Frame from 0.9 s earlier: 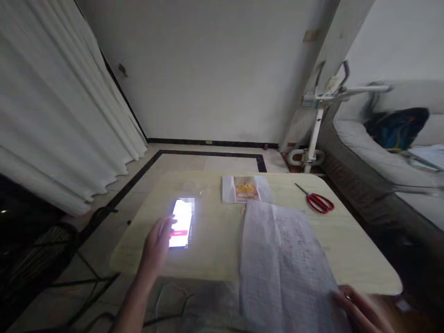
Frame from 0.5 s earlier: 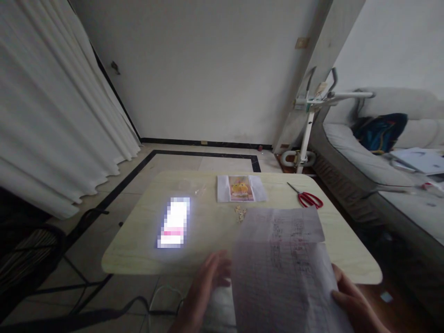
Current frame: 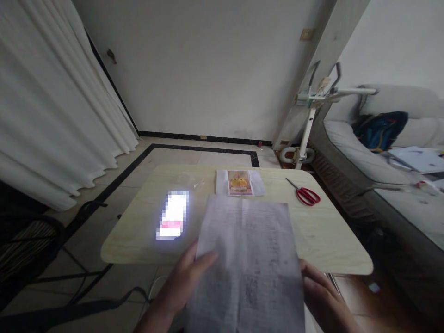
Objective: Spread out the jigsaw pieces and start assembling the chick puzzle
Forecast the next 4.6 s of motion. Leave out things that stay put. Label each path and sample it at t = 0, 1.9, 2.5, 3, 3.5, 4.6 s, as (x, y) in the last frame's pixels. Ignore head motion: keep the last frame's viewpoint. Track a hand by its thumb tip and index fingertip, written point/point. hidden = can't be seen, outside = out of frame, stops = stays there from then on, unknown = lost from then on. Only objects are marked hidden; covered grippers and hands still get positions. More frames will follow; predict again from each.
creased white printed paper sheet: (247, 266) (255, 254) (252, 253) (259, 255) (251, 257) (239, 255)
right hand: (297, 274)/(292, 280) (279, 234)/(278, 237) (280, 234)/(276, 235) (290, 237)/(285, 240) (288, 235)/(285, 247) (280, 246)/(267, 228)

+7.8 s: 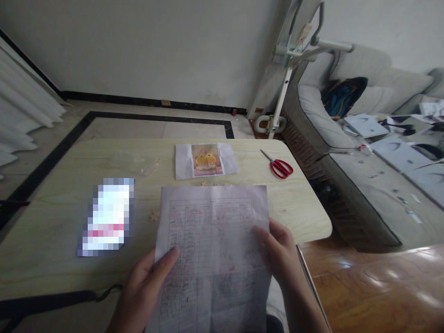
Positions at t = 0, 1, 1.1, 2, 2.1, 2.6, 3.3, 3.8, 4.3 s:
creased white printed paper sheet: (212, 265) (212, 266) (212, 266) (209, 268) (209, 268) (210, 265) (214, 260) (215, 258) (218, 257)
left hand: (177, 248)/(181, 244) (176, 249)/(179, 245) (176, 251)/(180, 246) (175, 249)/(178, 246) (174, 250)/(178, 247) (172, 249)/(178, 247) (179, 255)/(180, 249) stops

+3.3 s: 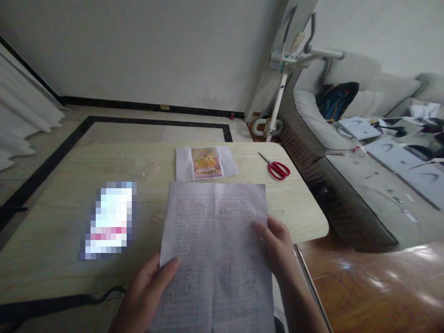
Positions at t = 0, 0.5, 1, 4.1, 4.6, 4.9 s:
creased white printed paper sheet: (216, 259) (216, 257) (219, 256) (139, 246) (177, 248) (194, 248)
handful of jigsaw pieces: hidden hidden hidden (216, 192) (224, 183) (213, 200)
left hand: (181, 255)/(182, 250) (181, 255)/(183, 249) (182, 257)/(184, 249) (91, 295)/(130, 261) unknown
right hand: (254, 221)/(248, 223) (253, 220)/(247, 223) (255, 220)/(249, 220) (219, 199)/(219, 196) (227, 187)/(225, 187) (204, 208)/(204, 210)

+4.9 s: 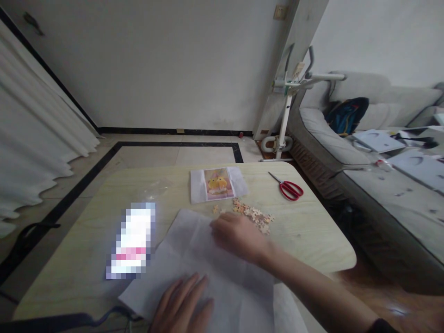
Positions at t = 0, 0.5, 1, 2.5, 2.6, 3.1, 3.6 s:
handful of jigsaw pieces: (226, 221) (202, 260) (213, 256) stops
handful of jigsaw pieces: (255, 216) (255, 216) (245, 210) (222, 246) stops
right hand: (218, 230)/(217, 233) (211, 256)/(213, 251) (241, 216)/(247, 208) (292, 222)/(287, 219) (289, 223)/(286, 223) (265, 223)/(263, 214) (268, 224)/(269, 225)

